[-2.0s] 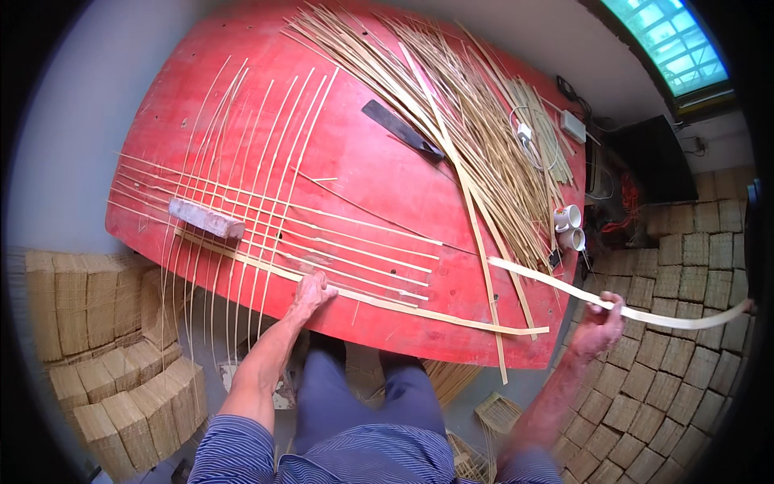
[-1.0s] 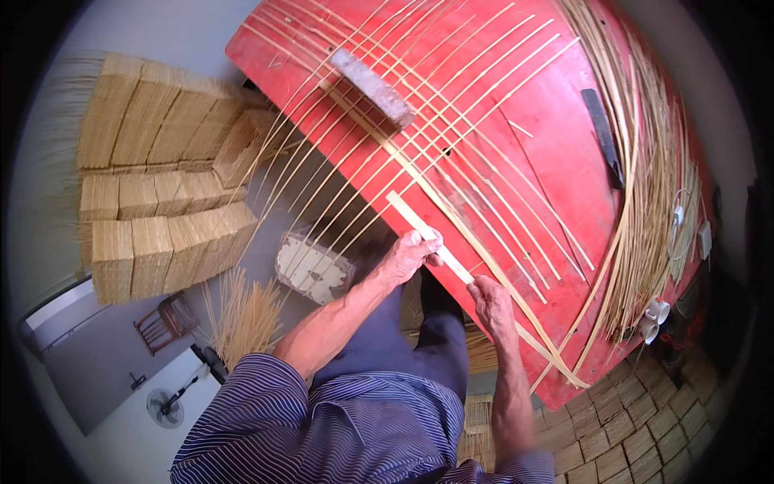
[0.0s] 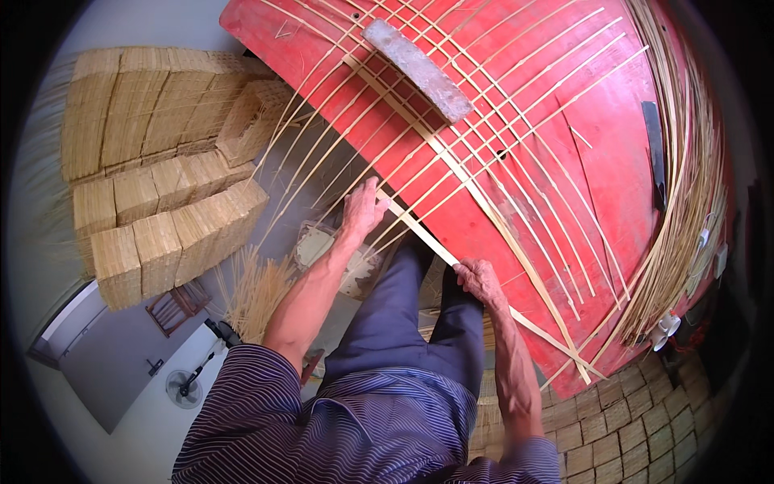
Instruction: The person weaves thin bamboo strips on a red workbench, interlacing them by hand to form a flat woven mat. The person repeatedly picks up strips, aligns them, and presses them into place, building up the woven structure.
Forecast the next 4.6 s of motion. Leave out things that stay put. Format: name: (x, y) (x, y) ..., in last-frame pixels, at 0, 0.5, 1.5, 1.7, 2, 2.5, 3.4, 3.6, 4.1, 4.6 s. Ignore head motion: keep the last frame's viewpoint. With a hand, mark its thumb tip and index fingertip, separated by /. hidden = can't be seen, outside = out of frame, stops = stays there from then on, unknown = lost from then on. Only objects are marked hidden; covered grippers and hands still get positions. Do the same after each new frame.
wide flat bamboo strip: (474, 277) (461, 262) (443, 244) (445, 244) (439, 236) (433, 225) (446, 202) (447, 197) (450, 184) (451, 179)
left hand: (385, 199)/(374, 180) (355, 185)/(355, 181) (332, 139)/(325, 129) (335, 144)/(327, 137) (317, 130)/(318, 129) (324, 113)/(322, 112) (334, 103)/(334, 103) (337, 99)/(336, 99) (354, 104)/(367, 86) (377, 114)/(393, 97)
right hand: (458, 265)/(460, 277) (447, 258)/(451, 260) (460, 263)/(462, 269) (460, 260)/(462, 269) (454, 255)/(458, 261) (451, 248)/(456, 253) (424, 194)/(444, 178) (416, 182)/(434, 163) (423, 175)/(439, 161) (427, 170)/(441, 157)

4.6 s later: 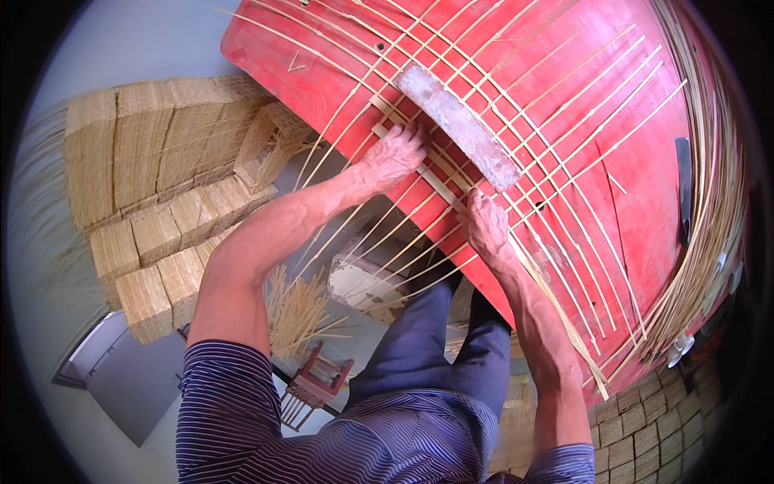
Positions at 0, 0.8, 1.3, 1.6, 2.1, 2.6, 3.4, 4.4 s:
wide flat bamboo strip: (486, 227) (487, 224) (512, 253) (513, 254) (511, 252) (508, 249) (506, 251) (511, 263)
left hand: (408, 159)/(424, 140) (408, 147)/(417, 141) (489, 238)/(482, 230) (490, 229)/(485, 223) (489, 230)/(486, 225) (493, 229)/(486, 225) (493, 227)/(486, 223) (484, 229)/(482, 219)
right hand: (461, 215)/(475, 201) (467, 210)/(477, 197) (525, 286)/(535, 275) (524, 281)/(530, 276) (519, 268)/(526, 261) (499, 245)/(494, 258) (500, 246)/(494, 261) (541, 309)/(544, 316)

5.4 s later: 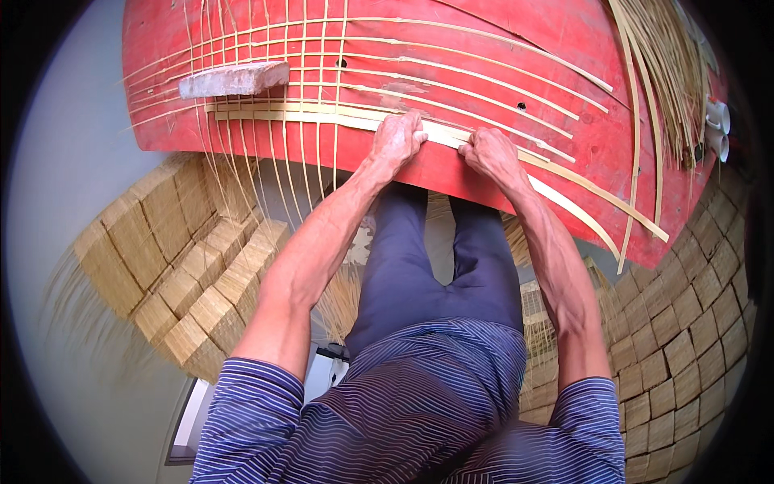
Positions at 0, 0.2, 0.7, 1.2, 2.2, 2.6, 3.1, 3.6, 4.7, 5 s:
wide flat bamboo strip: (433, 136) (434, 136) (439, 141) (445, 166) (486, 159) (485, 160) (483, 158) (498, 162) stops
left hand: (425, 135)/(416, 129) (425, 133)/(414, 130) (428, 132)/(423, 129) (422, 133)/(412, 131) (413, 136)/(397, 135) (413, 136)/(398, 135) (417, 136)/(402, 135) (411, 133)/(396, 134) (405, 130)/(386, 131) (407, 132)/(389, 133)
right hand: (469, 146)/(477, 150) (463, 149)/(465, 157) (416, 140)/(422, 155) (483, 186)/(480, 200) (596, 203)/(597, 206) (594, 201)/(595, 204) (596, 199)/(595, 202) (611, 213)/(609, 217) (634, 222)/(633, 223) (633, 220)/(632, 224)

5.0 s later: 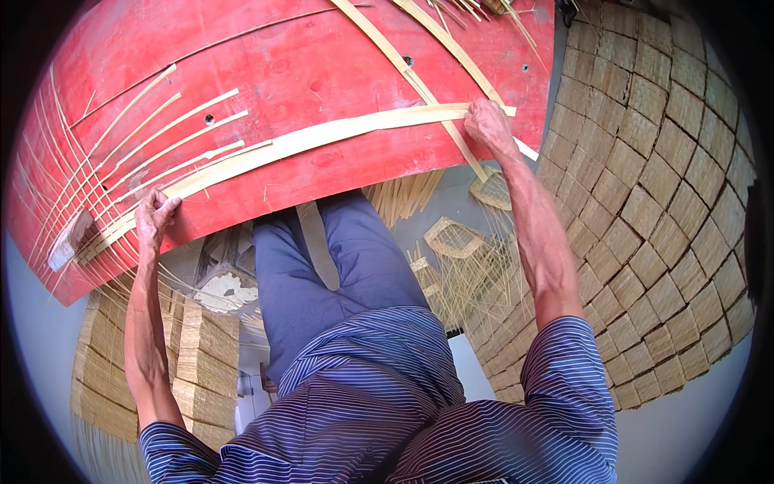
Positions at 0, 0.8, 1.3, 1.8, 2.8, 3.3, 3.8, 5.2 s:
wide flat bamboo strip: (302, 142) (291, 150) (160, 202) stops
wide flat bamboo strip: (440, 34) (440, 34) outside outside (239, 187) (220, 218) (238, 216) (247, 214)
left hand: (175, 197)/(165, 208) (181, 199)/(170, 206) (184, 199)/(175, 202) (413, 27)/(410, 52) (190, 229)/(199, 214) (214, 246)/(218, 242) (180, 255)/(176, 249) (149, 270)/(151, 273)
right hand: (470, 115)/(474, 118) (488, 76)/(498, 75) (526, 43)/(526, 42) (515, 162)/(519, 163) (499, 150)/(493, 128) (178, 239)/(193, 237) (200, 234)/(215, 233) (193, 240)/(203, 235)

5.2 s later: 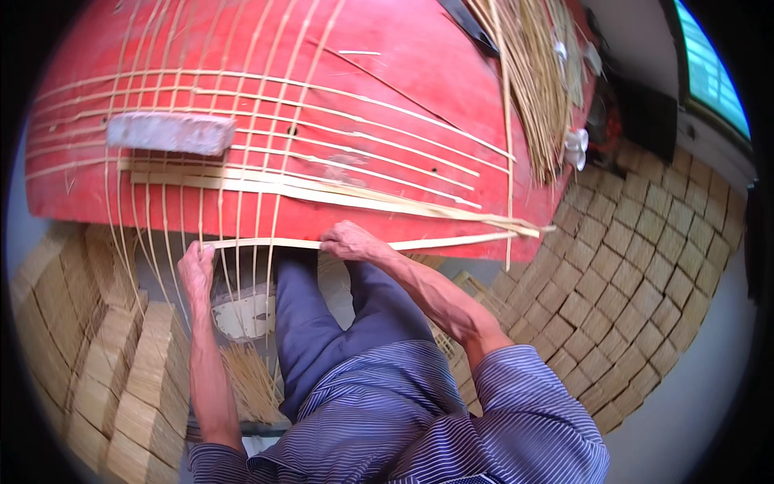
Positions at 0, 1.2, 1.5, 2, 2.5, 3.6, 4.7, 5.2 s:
wide flat bamboo strip: (387, 247) (333, 241) (326, 242) (319, 223) (308, 224) (304, 201) (292, 191) (328, 202)
left hand: (208, 248)/(203, 252) (175, 237)/(171, 238) (163, 235)/(166, 234) (153, 214)/(154, 213) (157, 206)/(156, 207) (198, 199)/(204, 174) (190, 192)/(203, 171) (274, 202)/(263, 200)
right hand: (324, 245)/(331, 245) (313, 242)/(320, 245) (306, 243)/(314, 241) (302, 219)/(314, 220) (257, 222)/(260, 200) (258, 200)/(265, 186) (257, 192)/(260, 185) (378, 223)/(379, 204)

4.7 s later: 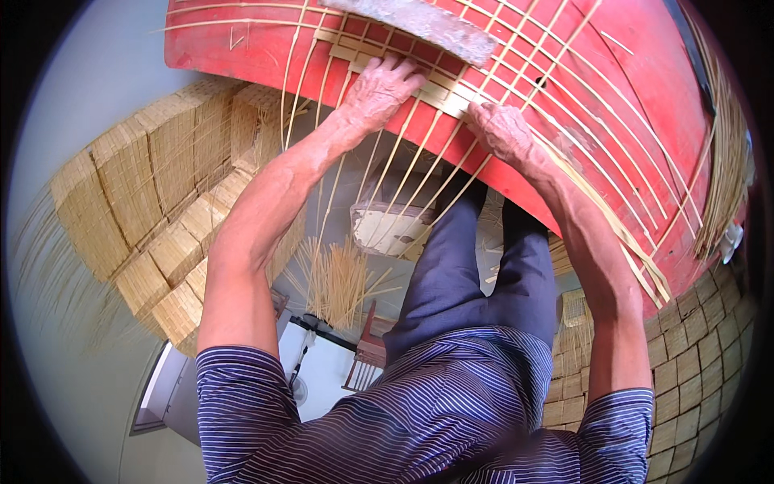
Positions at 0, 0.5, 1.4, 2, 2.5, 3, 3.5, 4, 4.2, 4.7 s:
wide flat bamboo strip: (514, 139) (540, 166) (535, 165) (546, 179) (527, 170) (527, 174) (554, 184) (568, 193) stops
left hand: (399, 91)/(422, 76) (489, 141)/(478, 133) (488, 130)/(481, 125) (495, 132)/(485, 124) (492, 131)/(484, 122) (498, 134)/(486, 126) (511, 145)/(501, 134) (554, 179)/(545, 171) stops
right hand: (473, 123)/(480, 117) (571, 210)/(580, 193) (571, 207)/(577, 201) (551, 188)/(561, 195) (508, 151)/(503, 163) (503, 149)/(501, 165) (584, 212)/(586, 220) (576, 200)/(579, 205) (576, 200)/(579, 204) (568, 197)/(565, 206)

